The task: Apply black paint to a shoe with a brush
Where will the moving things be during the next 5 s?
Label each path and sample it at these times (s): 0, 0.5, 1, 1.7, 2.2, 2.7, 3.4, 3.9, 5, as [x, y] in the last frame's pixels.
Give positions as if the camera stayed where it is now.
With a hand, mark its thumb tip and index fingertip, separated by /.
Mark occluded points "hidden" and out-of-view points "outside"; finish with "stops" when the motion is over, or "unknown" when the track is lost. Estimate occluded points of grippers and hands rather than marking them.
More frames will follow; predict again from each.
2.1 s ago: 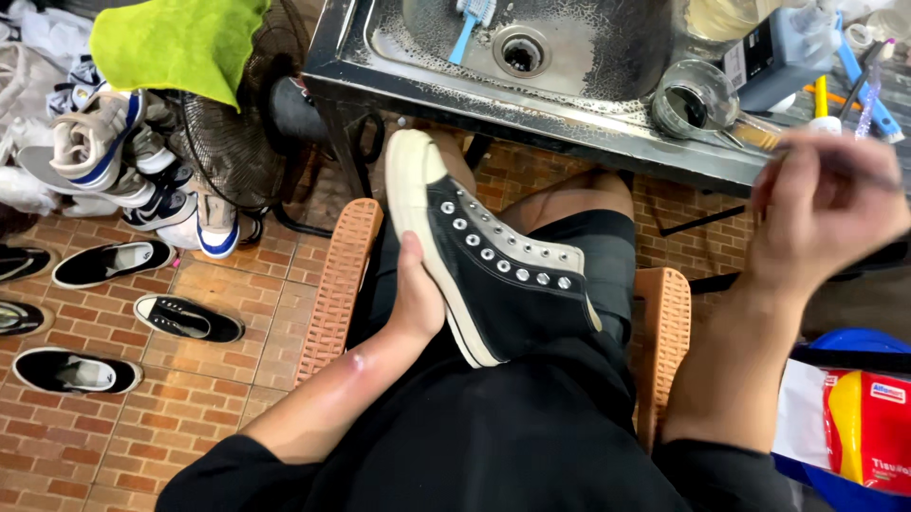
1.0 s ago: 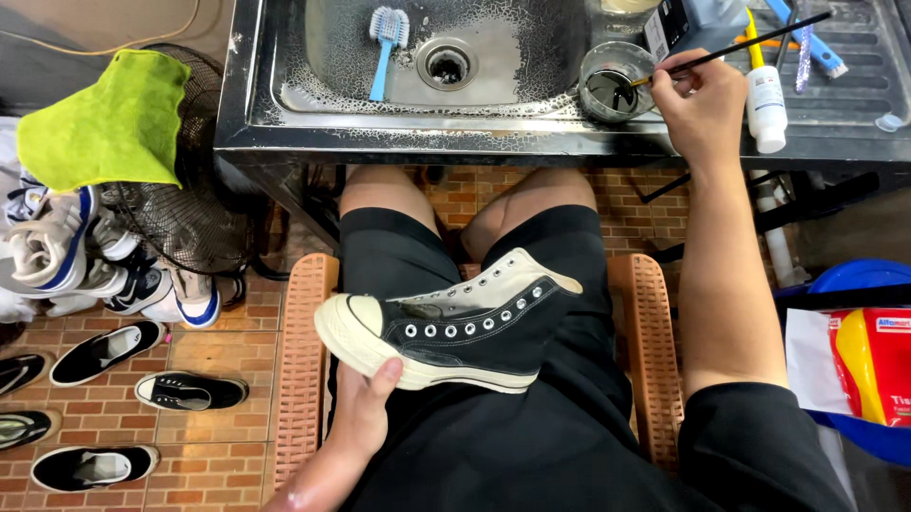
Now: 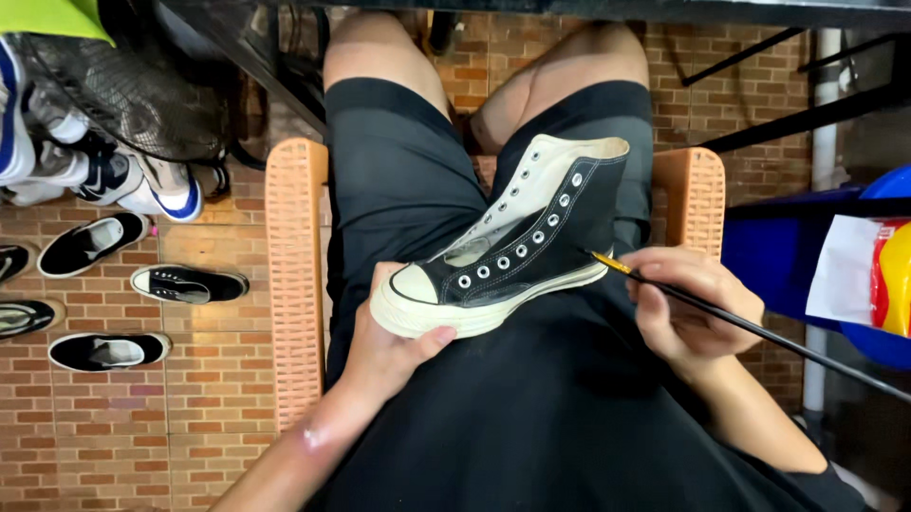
thin black paintbrush: [747, 326] [710, 311] [693, 321] [689, 319] [701, 311] [673, 333] [658, 331] [673, 325] [644, 341]
right hand: [646, 279]/[650, 265] [610, 258]/[613, 257] [590, 269]/[595, 263] [585, 267]/[588, 268] [603, 254]/[607, 254] [565, 279]/[569, 279] [566, 262]/[564, 267] [582, 253]/[577, 259] [554, 283]/[554, 284]

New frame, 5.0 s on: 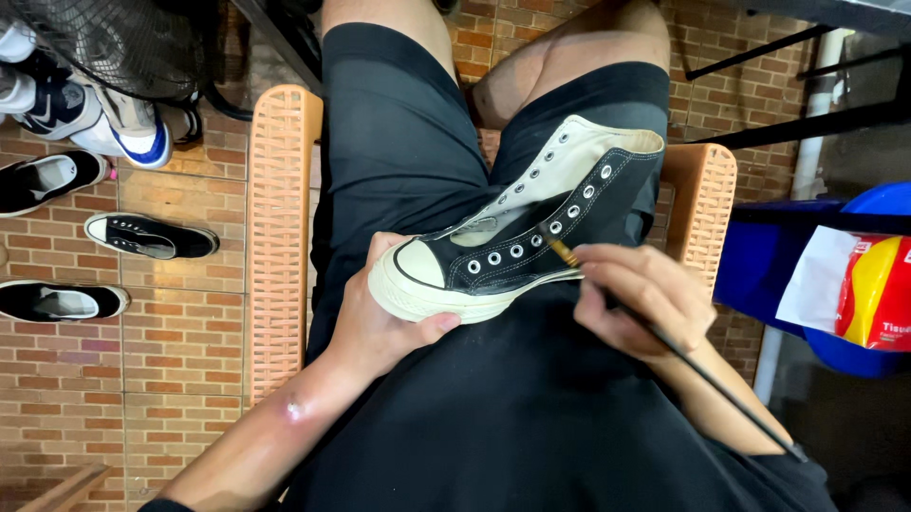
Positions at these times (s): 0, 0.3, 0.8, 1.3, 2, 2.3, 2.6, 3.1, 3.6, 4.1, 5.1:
black high-top sneaker with cream sole: [524, 242] [524, 243] [523, 243] [522, 244] [522, 244] [512, 235] [472, 214] [482, 224] [484, 223] [487, 225] [479, 222]
thin black paintbrush: [672, 346] [642, 362] [737, 303] [736, 304] [776, 268] [844, 255] outside outside outside outside [734, 218]
left hand: [463, 320]/[414, 253] [462, 322]/[415, 252] [457, 320]/[421, 253] [458, 321]/[419, 253] [456, 319]/[423, 255] [441, 294]/[414, 244] [361, 232]/[379, 198] [376, 245]/[396, 201] [375, 244]/[393, 203] [384, 250]/[399, 205] [394, 247]/[373, 194]
right hand: [578, 275]/[579, 277] [550, 295]/[550, 293] [644, 222]/[646, 224] [637, 225]/[643, 225] [669, 191]/[670, 193] [748, 191]/[740, 185] outside outside outside outside [598, 184]/[595, 189]

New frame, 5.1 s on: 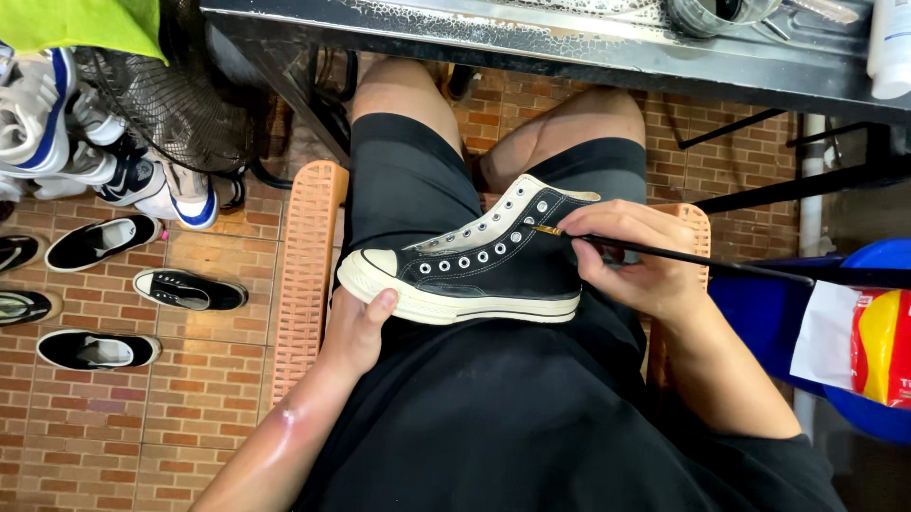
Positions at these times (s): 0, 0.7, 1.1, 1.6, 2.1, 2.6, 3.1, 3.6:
thin black paintbrush: [672, 255] [674, 262] [672, 256] [687, 256] [630, 260] [683, 255] [678, 271] [660, 266]
left hand: [402, 285]/[388, 244] [401, 285]/[387, 244] [403, 287]/[390, 245] [397, 289]/[390, 253] [394, 290]/[405, 264] [395, 288]/[403, 259] [401, 286]/[393, 250] [404, 286]/[388, 245]
right hand: [564, 230]/[561, 234] [566, 236]/[561, 241] [565, 232]/[561, 240] [580, 236]/[571, 238] [577, 242]/[576, 243] [585, 227]/[582, 229] [579, 227]/[574, 231] [572, 229]/[565, 233]

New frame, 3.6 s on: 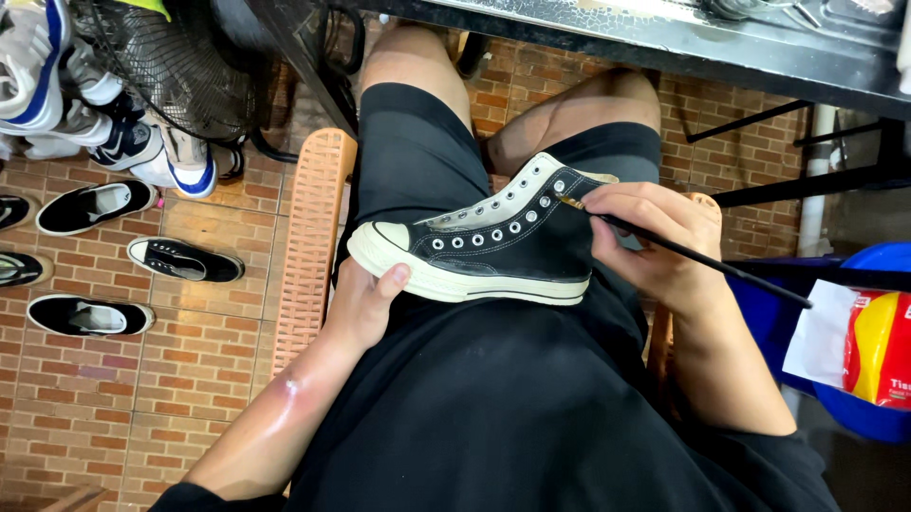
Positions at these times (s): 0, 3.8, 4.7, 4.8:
black high-top sneaker with cream sole: [487, 247] [537, 278] [528, 271] [528, 273]
thin black paintbrush: [683, 252] hidden outside outside
left hand: [415, 262]/[397, 221] [484, 332]/[460, 233] [447, 311]/[433, 247] [447, 314]/[432, 250]
right hand: [593, 210]/[587, 214] [809, 162]/[798, 155] outside outside

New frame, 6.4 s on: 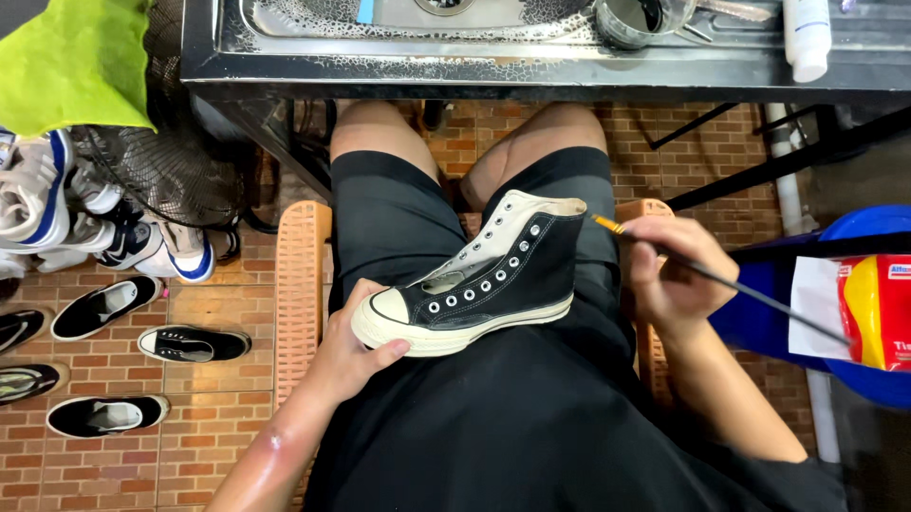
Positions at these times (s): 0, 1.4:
thin black paintbrush: [719, 280] [675, 297]
right hand: [635, 240]/[637, 231] [596, 255]/[596, 254]

